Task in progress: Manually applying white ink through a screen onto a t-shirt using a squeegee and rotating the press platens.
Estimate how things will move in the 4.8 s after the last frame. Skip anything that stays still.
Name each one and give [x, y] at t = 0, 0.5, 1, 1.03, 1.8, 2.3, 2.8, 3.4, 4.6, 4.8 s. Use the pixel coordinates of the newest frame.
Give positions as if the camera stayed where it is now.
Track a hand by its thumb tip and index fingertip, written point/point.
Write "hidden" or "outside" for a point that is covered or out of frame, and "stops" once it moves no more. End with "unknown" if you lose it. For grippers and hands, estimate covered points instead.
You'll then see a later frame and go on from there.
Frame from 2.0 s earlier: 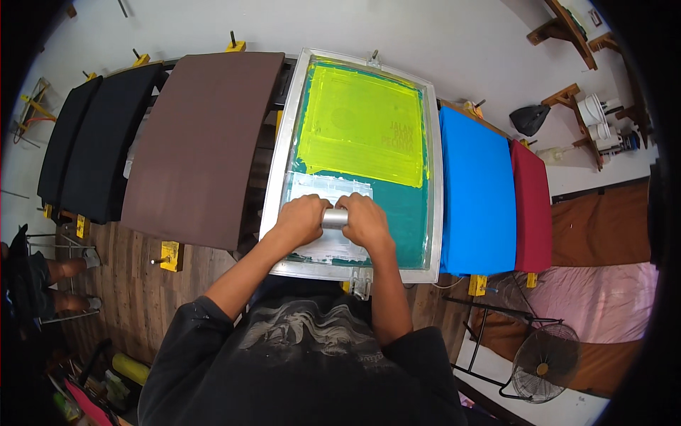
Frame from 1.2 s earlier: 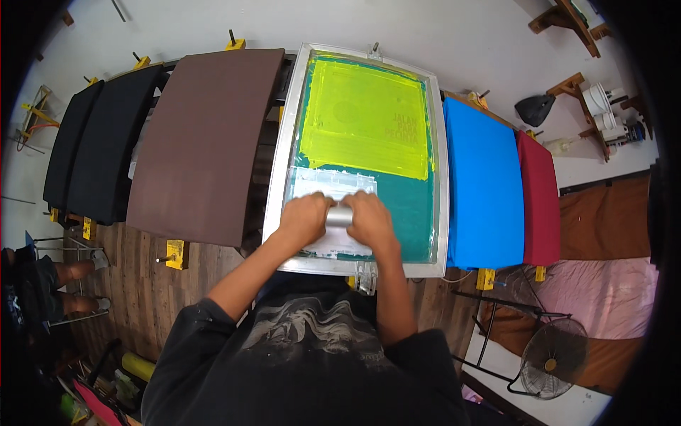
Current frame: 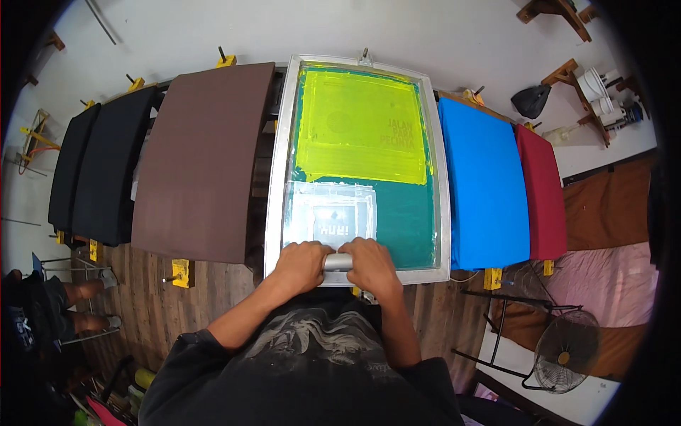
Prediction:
metal-handled squeegee: [338, 262] [335, 261] [332, 217] [333, 216] [333, 217] [336, 267] [334, 218] [337, 228] [334, 237] [333, 262]
left hand: [317, 269]/[330, 254] [315, 270]/[330, 247] [316, 220]/[328, 210] [316, 221]/[328, 211] [315, 222]/[328, 211] [318, 272]/[333, 249] [318, 222]/[327, 211] [317, 237]/[325, 226] [317, 245]/[327, 228] [315, 272]/[326, 251]
right hand: [355, 265]/[345, 251] [349, 267]/[342, 250] [350, 219]/[342, 207] [350, 221]/[342, 209] [351, 223]/[343, 211] [352, 269]/[342, 251] [350, 222]/[342, 210] [356, 233]/[343, 222] [350, 243]/[341, 227] [350, 268]/[341, 249]

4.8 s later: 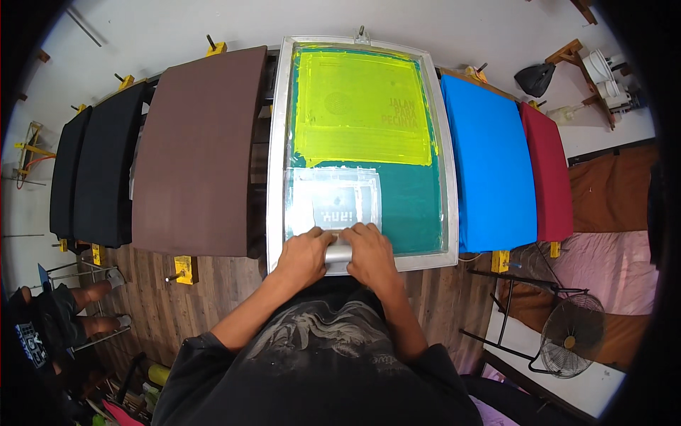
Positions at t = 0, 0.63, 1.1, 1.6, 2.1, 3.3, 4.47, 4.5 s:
metal-handled squeegee: [338, 250] [335, 253] [338, 252] [341, 254] [341, 255] [343, 255] [333, 184] [333, 183]
left hand: [320, 262]/[330, 239] [316, 266]/[328, 245] [315, 263]/[326, 244] [314, 266]/[328, 245] [321, 266]/[330, 246] [326, 260]/[337, 244] [316, 190]/[323, 185] [316, 189]/[322, 184]
right hand: [356, 256]/[346, 237] [379, 279]/[391, 270] [374, 282]/[386, 281] [376, 281]/[389, 286] [379, 283]/[391, 277] [362, 262]/[351, 242] [350, 189]/[347, 179] [349, 188]/[346, 178]

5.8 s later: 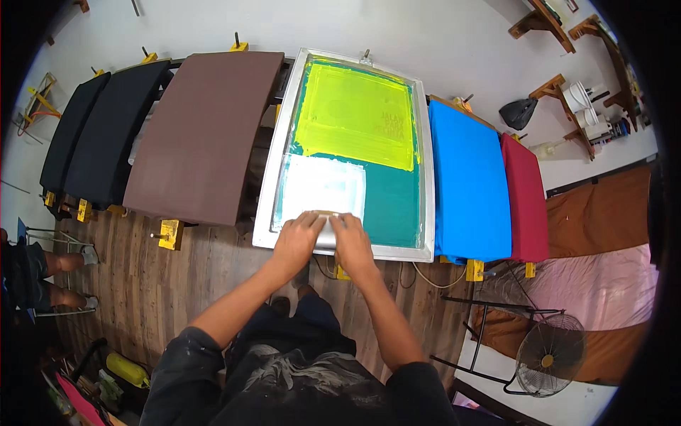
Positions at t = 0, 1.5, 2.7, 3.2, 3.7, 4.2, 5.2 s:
metal-handled squeegee: [326, 233] [331, 184] [329, 239] [145, 208] stops
aluminium-framed printing screen: [352, 155] [352, 155] [352, 155] [355, 151] [352, 155] [353, 154] [229, 133]
left hand: [313, 232]/[322, 219] [309, 193]/[319, 184] [317, 263]/[319, 222] [275, 218]/[257, 203] [260, 200]/[257, 217] [257, 196]/[258, 217] [123, 173]/[141, 188]
right hand: [344, 241]/[335, 219] [347, 198]/[334, 183] [336, 264]/[342, 226] [424, 244]/[439, 233] [426, 228]/[419, 239] [441, 227]/[425, 241] [332, 224]/[325, 237]

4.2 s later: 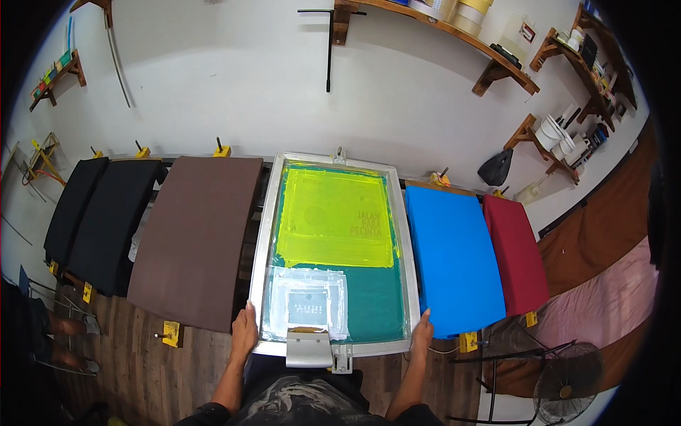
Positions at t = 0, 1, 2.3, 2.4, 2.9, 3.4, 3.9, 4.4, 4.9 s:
metal-handled squeegee: [309, 349] [309, 349] [309, 349] [309, 349] [309, 349] [309, 349] [309, 349] [309, 349] [206, 325]
aluminium-framed printing screen: [335, 256] [227, 246] [213, 237] [215, 239] [216, 244] [217, 243] [217, 241] [208, 242] [191, 237]
left hand: [248, 304]/[252, 320] [126, 273]/[144, 287] [125, 267]/[137, 277] [127, 269]/[139, 279] [136, 272]/[145, 283] [137, 269]/[149, 280] [133, 267]/[139, 280] [132, 280]/[132, 273] [147, 309]/[154, 294]
right hand: [429, 309]/[416, 323] [317, 327]/[315, 336] [291, 304]/[290, 316] [291, 306]/[291, 317] [290, 309]/[292, 322] [285, 307]/[292, 318] [285, 310]/[289, 314] [172, 338]/[179, 310] [170, 317]/[167, 298]

